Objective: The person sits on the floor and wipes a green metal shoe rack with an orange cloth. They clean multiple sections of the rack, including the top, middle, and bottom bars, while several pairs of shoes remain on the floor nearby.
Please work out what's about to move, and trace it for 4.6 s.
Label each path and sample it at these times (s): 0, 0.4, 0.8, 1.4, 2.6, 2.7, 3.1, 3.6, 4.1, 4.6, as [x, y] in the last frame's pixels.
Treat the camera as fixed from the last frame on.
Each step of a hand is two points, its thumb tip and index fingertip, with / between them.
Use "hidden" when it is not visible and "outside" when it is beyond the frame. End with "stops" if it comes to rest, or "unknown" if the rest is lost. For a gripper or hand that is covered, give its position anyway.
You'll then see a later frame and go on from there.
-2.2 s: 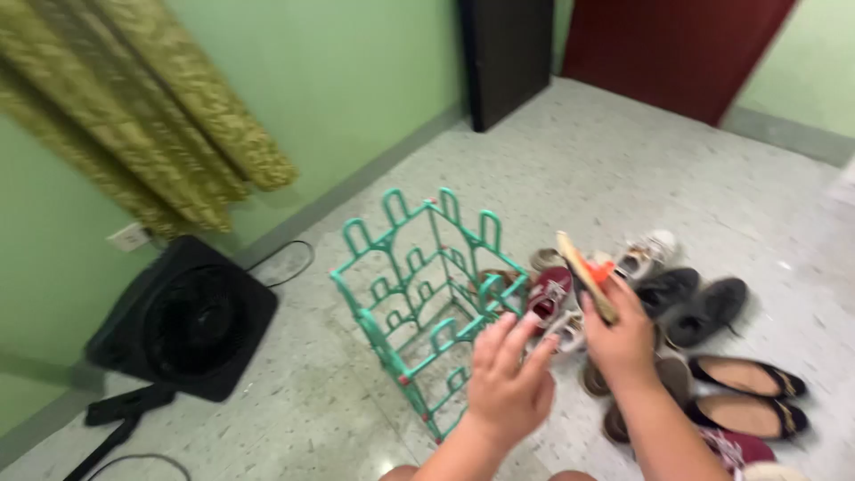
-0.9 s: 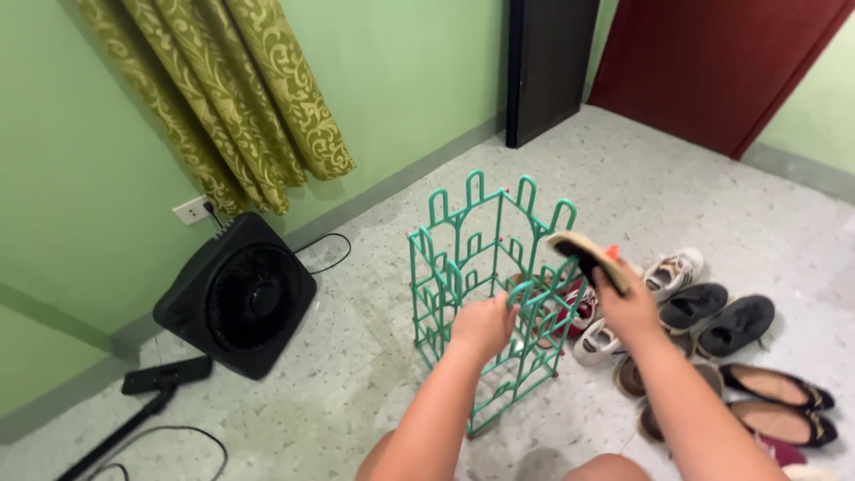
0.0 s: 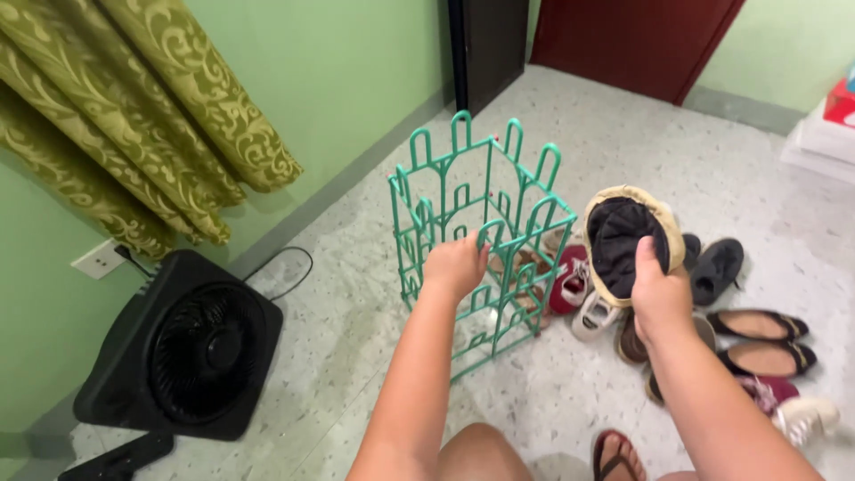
green shoe rack: [477, 243] [492, 218] [489, 192] [490, 189] [489, 185] [487, 183] [486, 186] [484, 189] [492, 192] [503, 169]
orange and black round cloth: [632, 243] [575, 169] [538, 184] [526, 172] [531, 168] [536, 163] [587, 203] [544, 193] [580, 196] [582, 199]
left hand: [485, 248]/[473, 247] [485, 218]/[471, 225] [482, 206]/[471, 211] [467, 198]/[457, 210] [466, 194]/[454, 209] [466, 191]/[455, 205] [475, 196]/[463, 200] [485, 197]/[474, 204] [486, 195]/[475, 205] [485, 193]/[472, 183]
right hand: [649, 238]/[645, 231] [580, 180]/[584, 162] [535, 189]/[540, 179] [528, 177]/[532, 179] [534, 176]/[538, 176] [539, 173]/[540, 170] [589, 213]/[592, 210] [527, 230]/[532, 188] [579, 207]/[589, 182] [584, 195]/[577, 156]

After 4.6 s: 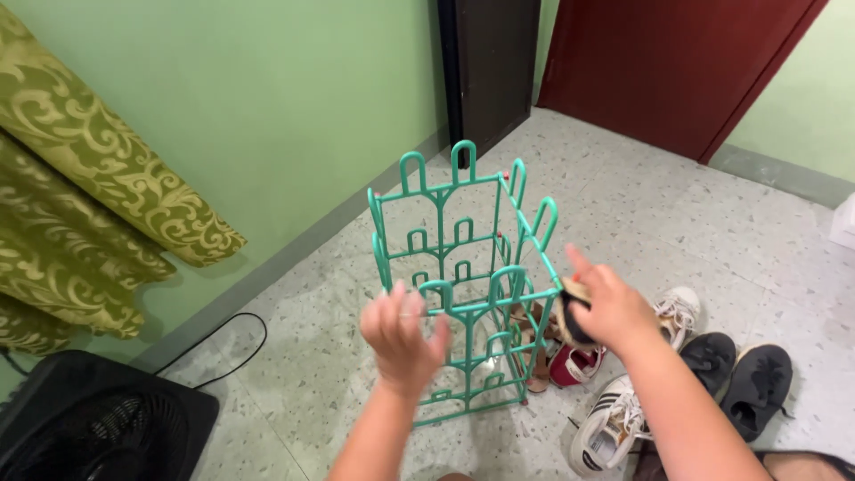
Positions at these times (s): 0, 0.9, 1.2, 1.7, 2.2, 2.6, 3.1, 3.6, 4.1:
green shoe rack: [464, 281] [442, 310] [441, 310] [440, 308] [443, 310] [450, 304] [450, 312] [447, 321] [445, 311]
orange and black round cloth: [574, 311] [521, 327] [528, 336] [556, 347] [603, 300] [542, 351] [543, 273] [549, 241] [599, 259]
left hand: [435, 316]/[416, 302] [514, 336]/[503, 321] [516, 331]/[504, 315] [515, 334]/[502, 311] [513, 340]/[504, 318] [518, 347]/[511, 316] [524, 339]/[514, 320] [487, 366]/[481, 351] [448, 335]/[437, 331]
right hand: [576, 306]/[569, 253] [529, 328]/[508, 300] [530, 331]/[515, 308] [541, 319]/[519, 291] [539, 320]/[516, 306] [534, 345]/[524, 301] [533, 301]/[537, 284] [540, 279]/[545, 256] [588, 275]/[598, 262]

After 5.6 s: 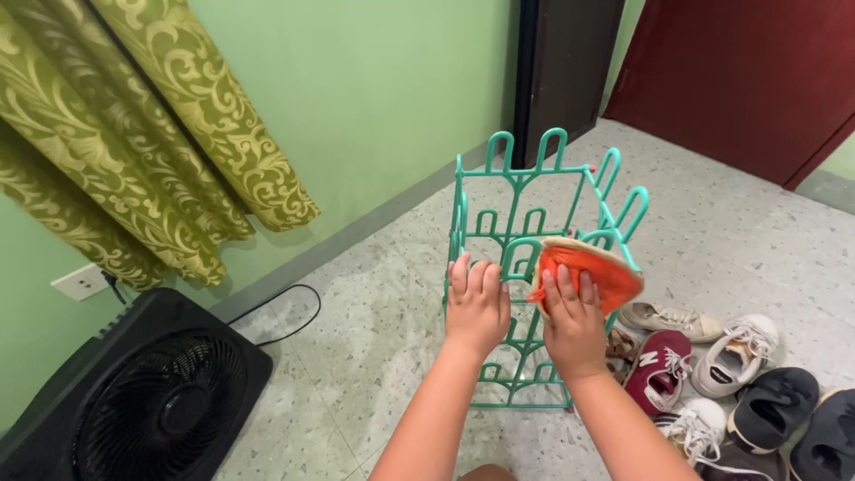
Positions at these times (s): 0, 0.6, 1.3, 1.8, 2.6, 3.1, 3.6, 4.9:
green shoe rack: [532, 265] [538, 266] [538, 266] [539, 266] [527, 284] [527, 284] [527, 284] [524, 268]
orange and black round cloth: [588, 274] [551, 312] [555, 337] [598, 314] [578, 338] [592, 373] [583, 405] [587, 346]
left hand: [502, 287]/[496, 265] [494, 294]/[497, 265] [491, 296]/[496, 264] [502, 299]/[503, 268] [480, 292]/[478, 275] [438, 420]/[435, 384] [473, 447]/[473, 403] [501, 352]/[507, 329]
right hand: [554, 302]/[545, 268] [541, 337]/[523, 312] [551, 364]/[529, 332] [611, 316]/[622, 298] [597, 341]/[603, 325] [606, 373]/[608, 357] [598, 400]/[607, 382] [586, 368]/[596, 338]

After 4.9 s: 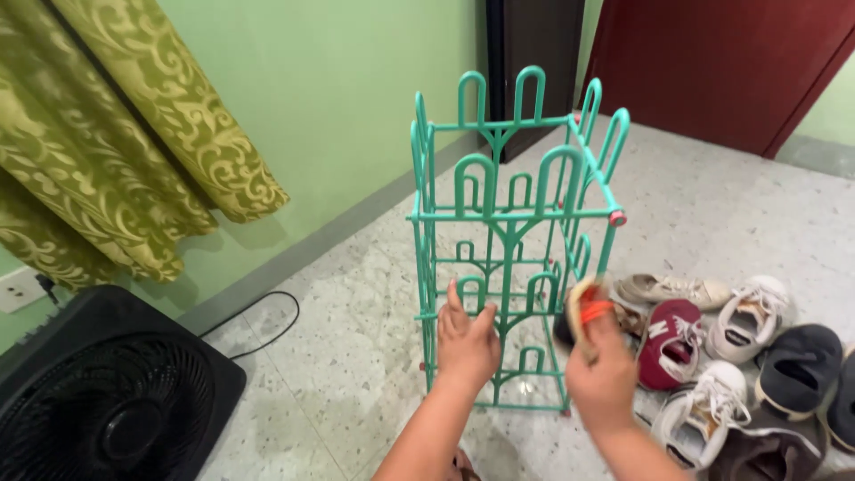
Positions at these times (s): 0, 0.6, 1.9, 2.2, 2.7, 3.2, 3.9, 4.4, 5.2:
green shoe rack: [508, 240] [526, 244] [529, 248] [551, 250] [551, 246] [544, 238] [553, 236] stops
orange and black round cloth: [585, 313] [604, 319] [564, 335] [672, 253] [582, 296] [599, 253] [556, 322] [567, 294] [526, 329]
left hand: [488, 334]/[493, 307] [501, 350]/[506, 314] [484, 324]/[461, 270] [478, 315]/[467, 263] [489, 315]/[461, 273] [518, 245]/[517, 204] [483, 335]/[486, 290] [477, 344]/[482, 299] [482, 342]/[483, 301]
right hand: [586, 339]/[594, 301] [619, 359]/[616, 325] [568, 367]/[563, 341] [638, 298]/[651, 257] [580, 338]/[576, 299] [562, 268]/[546, 232] [539, 354]/[519, 324] [559, 335]/[536, 300] [507, 353]/[493, 324]

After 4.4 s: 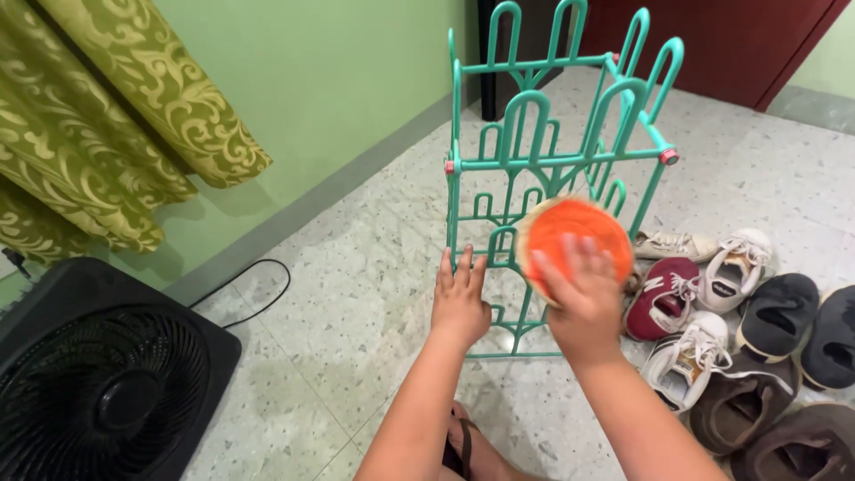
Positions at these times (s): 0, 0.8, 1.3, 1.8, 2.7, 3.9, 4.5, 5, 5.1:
green shoe rack: [550, 187] [548, 184] [550, 189] [551, 190] [547, 188] [545, 200] [540, 207] [541, 223] [540, 226]
orange and black round cloth: [574, 246] [528, 284] [600, 258] [564, 309] [571, 263] [571, 314] [546, 308] [526, 336] [528, 339]
left hand: [477, 301]/[481, 256] [481, 300]/[482, 258] [478, 305]/[483, 260] [479, 304]/[484, 259] [495, 304]/[481, 260] [481, 342]/[471, 295] [469, 349]/[466, 310] [465, 357]/[465, 315] [466, 357]/[466, 316]
right hand: [565, 288]/[542, 254] [509, 309]/[494, 281] [596, 288]/[592, 250] [563, 335]/[550, 301] [562, 298]/[542, 262] [574, 340]/[580, 305] [525, 345]/[517, 313] [513, 358]/[495, 331] [515, 360]/[497, 335]

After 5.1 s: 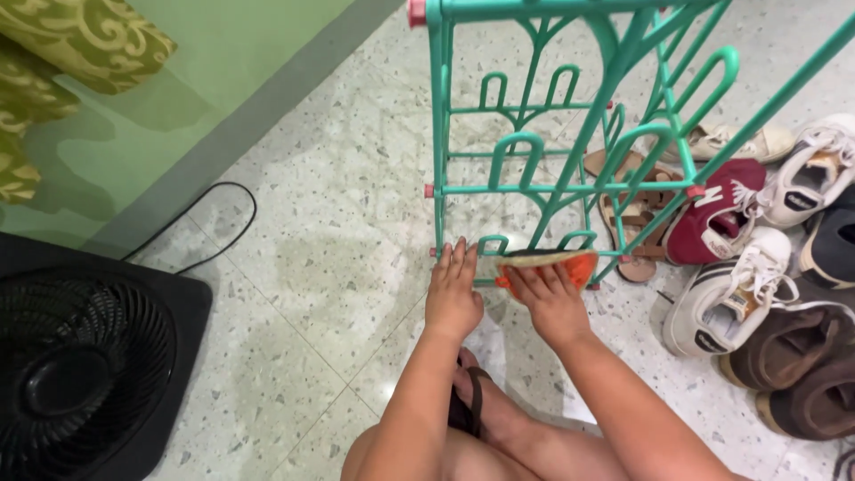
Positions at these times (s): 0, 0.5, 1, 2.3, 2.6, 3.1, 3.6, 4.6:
green shoe rack: [568, 123] [579, 128] [561, 137] [545, 125] [542, 134] [540, 140] [543, 140] [507, 41]
orange and black round cloth: [548, 271] [549, 280] [510, 279] [533, 281] [542, 259] [541, 266] [520, 279] hidden
left hand: [472, 293]/[473, 245] [474, 295]/[474, 246] [457, 309]/[452, 270] [468, 313]/[466, 279] [483, 292]/[481, 257] [482, 301]/[482, 259] [499, 302]/[484, 262] [715, 114]/[664, 38]
right hand: [531, 295]/[510, 267] [545, 305]/[525, 280] [507, 304]/[502, 277] [562, 275]/[550, 255] [565, 262]/[566, 235] [542, 296]/[520, 272] [513, 304]/[501, 286] [622, 230]/[620, 205]

